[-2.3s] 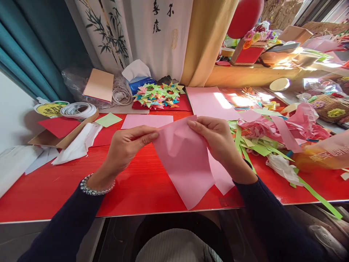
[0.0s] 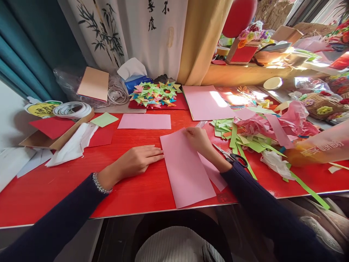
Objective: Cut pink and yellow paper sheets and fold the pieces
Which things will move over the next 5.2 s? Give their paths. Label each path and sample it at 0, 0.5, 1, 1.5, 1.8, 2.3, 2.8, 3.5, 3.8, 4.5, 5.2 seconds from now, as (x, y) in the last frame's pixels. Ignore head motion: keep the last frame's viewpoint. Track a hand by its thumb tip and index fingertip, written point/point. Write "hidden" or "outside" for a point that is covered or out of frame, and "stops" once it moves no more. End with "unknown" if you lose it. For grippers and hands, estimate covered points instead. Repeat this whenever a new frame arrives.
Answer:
creased pink paper sheet: (186, 167) (187, 166) (186, 165) (186, 164) (185, 164) (173, 163) (168, 157) (171, 160) (169, 160) (177, 164) (181, 164)
left hand: (148, 157)/(166, 158) (149, 155)/(166, 154) (145, 148)/(165, 146) (140, 147)/(165, 146) (153, 143)/(165, 135) (154, 132)/(152, 135) (144, 126)/(145, 129) (156, 133)/(156, 135) (155, 132)/(156, 133) (161, 151)/(161, 151) (161, 131)/(160, 132)
right hand: (186, 132)/(193, 137) (186, 132)/(192, 137) (186, 131)/(192, 136) (186, 132)/(191, 136) (182, 128)/(191, 135) (180, 127)/(179, 133) (178, 131)/(178, 141) (172, 119)/(171, 107) (147, 124)/(149, 129) (159, 129)/(163, 134) (154, 126)/(156, 129)

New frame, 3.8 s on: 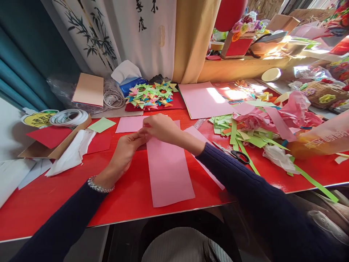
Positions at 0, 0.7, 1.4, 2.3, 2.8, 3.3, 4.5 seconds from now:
creased pink paper sheet: (168, 162) (177, 164) (181, 165) (191, 148) (174, 171) (191, 148) (171, 158)
left hand: (151, 135)/(153, 136) (159, 153)/(159, 153) (158, 133)/(157, 134) (169, 184)/(164, 187) (160, 137)/(156, 141) (178, 166)/(175, 171) (159, 138)/(156, 142)
right hand: (143, 127)/(146, 131) (156, 131)/(160, 136) (151, 128)/(154, 131) (174, 112)/(175, 117) (155, 130)/(157, 135) (171, 115)/(174, 121) (155, 118)/(158, 123)

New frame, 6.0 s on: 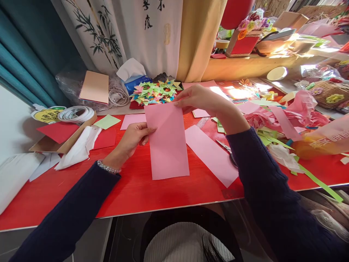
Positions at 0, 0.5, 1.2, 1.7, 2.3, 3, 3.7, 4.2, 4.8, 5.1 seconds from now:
creased pink paper sheet: (168, 141) (168, 141) (173, 165) (167, 164) (184, 157) (190, 135) (178, 167) (192, 146) (185, 136) (172, 138)
left hand: (158, 128)/(156, 132) (159, 128)/(156, 132) (159, 127)/(155, 138) (163, 131)/(158, 139) (167, 143)/(170, 146) (175, 159)/(173, 164) (162, 132)/(159, 136) (180, 165)/(176, 170) (168, 136)/(166, 139) (156, 124)/(156, 126)
right hand: (173, 105)/(174, 107) (176, 104)/(178, 109) (154, 122)/(154, 126) (157, 117)/(159, 119) (168, 122)/(173, 125) (185, 97)/(185, 103) (157, 125)/(161, 131) (176, 106)/(178, 112) (169, 91)/(174, 98) (174, 115)/(176, 114)

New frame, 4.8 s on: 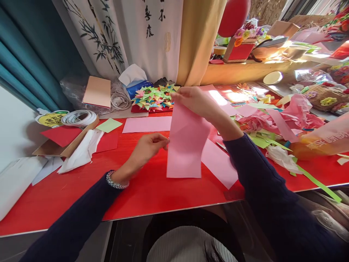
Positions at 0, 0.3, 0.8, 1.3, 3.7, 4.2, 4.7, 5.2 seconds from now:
creased pink paper sheet: (187, 138) (174, 141) (173, 144) (173, 164) (139, 155) (141, 148) (161, 143) (180, 192)
left hand: (170, 139)/(168, 142) (159, 127)/(159, 129) (150, 119)/(155, 122) (156, 123)/(152, 111) unknown
right hand: (171, 96)/(176, 102) (176, 118)/(177, 117) (158, 113)/(156, 110) (145, 124)/(133, 125) (145, 119)/(145, 129) (149, 117)/(154, 118) (158, 110)/(164, 119) (190, 147)/(187, 144)

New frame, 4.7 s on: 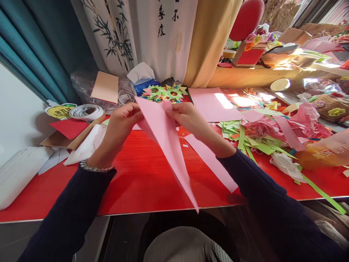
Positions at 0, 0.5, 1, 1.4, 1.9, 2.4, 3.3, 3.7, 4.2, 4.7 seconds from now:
creased pink paper sheet: (168, 142) (183, 192) (182, 185) (183, 184) (183, 184) (183, 183) (184, 182) stops
left hand: (146, 111)/(147, 111) (158, 156)/(162, 147) (165, 169)/(172, 155) (165, 169)/(172, 153) (164, 169)/(169, 155) (164, 169)/(170, 155) (165, 171)/(171, 155) (167, 171)/(172, 155) stops
right hand: (167, 109)/(172, 118) (195, 148)/(192, 144) (178, 169)/(172, 152) (181, 164)/(172, 152) (181, 161)/(174, 149) (179, 159)/(173, 149) stops

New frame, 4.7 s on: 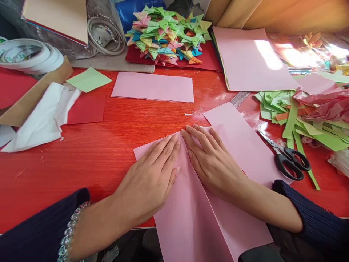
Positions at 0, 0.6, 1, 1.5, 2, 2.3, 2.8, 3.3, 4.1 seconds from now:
creased pink paper sheet: (204, 193) (191, 182) (193, 184) (194, 184) (195, 184) (195, 185) (185, 165) stops
left hand: (176, 170)/(181, 144) (173, 161)/(177, 133) (175, 160)/(176, 133) unknown

